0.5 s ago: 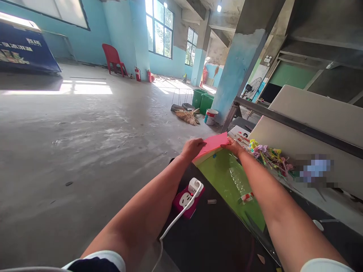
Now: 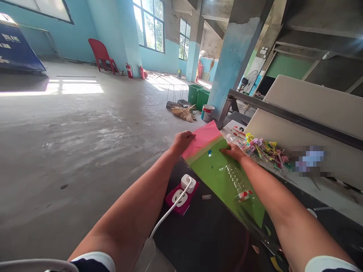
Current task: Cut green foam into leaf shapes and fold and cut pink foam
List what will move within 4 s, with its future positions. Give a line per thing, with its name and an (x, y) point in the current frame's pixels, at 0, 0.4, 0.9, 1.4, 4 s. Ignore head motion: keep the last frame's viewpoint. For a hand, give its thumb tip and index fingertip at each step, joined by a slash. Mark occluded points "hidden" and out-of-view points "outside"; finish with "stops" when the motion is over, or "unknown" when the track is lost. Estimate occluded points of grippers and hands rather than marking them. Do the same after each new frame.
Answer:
right hand: (223, 147)/(222, 145) (225, 152)/(224, 148) (251, 173)/(246, 168) (262, 215)/(251, 197) unknown

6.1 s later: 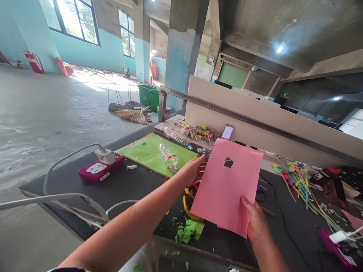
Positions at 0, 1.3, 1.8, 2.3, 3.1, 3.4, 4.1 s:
pink foam sheet: (228, 186) (225, 195) (224, 201) (217, 198) (215, 193) (215, 193) (218, 194)
left hand: (209, 159)/(209, 160) (210, 172)/(212, 160) (201, 194)/(209, 191) unknown
right hand: (242, 197)/(242, 191) (244, 197)/(244, 190) (242, 201)/(242, 190) (239, 233)/(235, 219) (236, 216)/(233, 222) (232, 219)/(232, 221) (236, 223)/(236, 225)

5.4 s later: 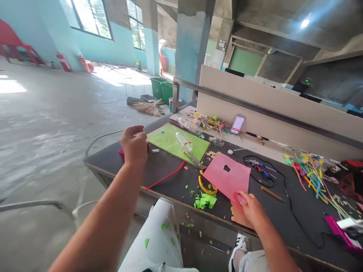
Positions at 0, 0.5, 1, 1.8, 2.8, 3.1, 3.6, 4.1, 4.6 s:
right hand: (243, 199)/(236, 193) (243, 200)/(235, 194) (243, 200)/(235, 193) (246, 203)/(239, 194) (243, 194)/(238, 193) (245, 191)/(246, 186) (247, 190)/(247, 186) (246, 191)/(245, 188) (245, 191)/(243, 187)

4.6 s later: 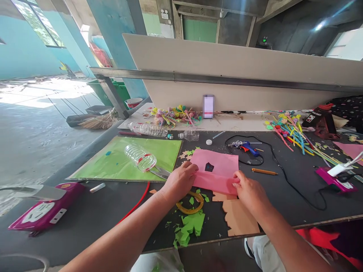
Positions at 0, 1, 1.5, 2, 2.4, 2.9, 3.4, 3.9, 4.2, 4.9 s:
pink foam sheet: (214, 172) (215, 170) (218, 164) (215, 162) (214, 161) (214, 161) (217, 168) (213, 168) (220, 171) (217, 172)
left hand: (193, 174)/(199, 171) (195, 190)/(209, 174) (197, 173)/(203, 172) (200, 160)/(196, 159) (195, 160)/(194, 160) (195, 161)/(195, 160) (188, 172)/(192, 173) (188, 159)/(192, 161) (199, 174)/(196, 174) (199, 168)/(199, 166)
right hand: (237, 184)/(234, 180) (234, 200)/(221, 184) (236, 180)/(229, 171) (233, 168)/(235, 159) (232, 165)/(233, 160) (231, 166)/(229, 164) (239, 168)/(238, 169) (244, 179)/(241, 164) (250, 181)/(238, 161) (239, 153)/(238, 155)

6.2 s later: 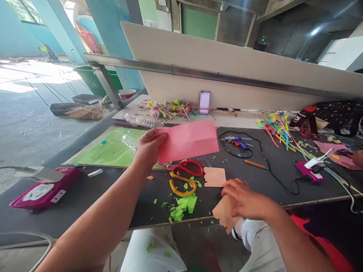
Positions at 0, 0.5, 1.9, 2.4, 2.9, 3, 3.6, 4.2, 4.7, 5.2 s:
pink foam sheet: (188, 141) (186, 143) (203, 163) (217, 179) outside outside outside outside outside (194, 269)
larger peach foam piece with a jagged edge: (226, 212) (215, 177) (219, 183) stops
left hand: (166, 136)/(163, 135) (167, 137)/(163, 135) (185, 149)/(184, 143) (181, 180)/(189, 171) outside outside outside/(136, 249) outside outside outside
right hand: (238, 216)/(225, 202) (216, 180)/(215, 162) (228, 159)/(231, 156) (252, 178)/(262, 171) unknown

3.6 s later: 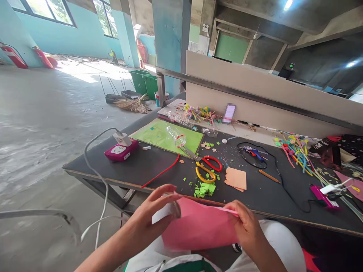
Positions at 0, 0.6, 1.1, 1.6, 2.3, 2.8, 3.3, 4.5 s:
pink foam sheet: (201, 226) (203, 242) (207, 234) (218, 223) (213, 219) (224, 176) (236, 149) (240, 157)
left hand: (174, 214)/(183, 196) (207, 222)/(205, 225) (199, 222)/(196, 228) (182, 219)/(179, 219) (180, 200)/(180, 205) (204, 157)/(202, 160) (220, 134)/(214, 136) (239, 167)/(235, 163)
right hand: (229, 210)/(223, 213) (215, 221)/(216, 226) (231, 213)/(227, 218) (248, 211)/(244, 209) (245, 203)/(243, 204) (241, 167)/(241, 171) (260, 144)/(257, 146) (257, 158)/(252, 157)

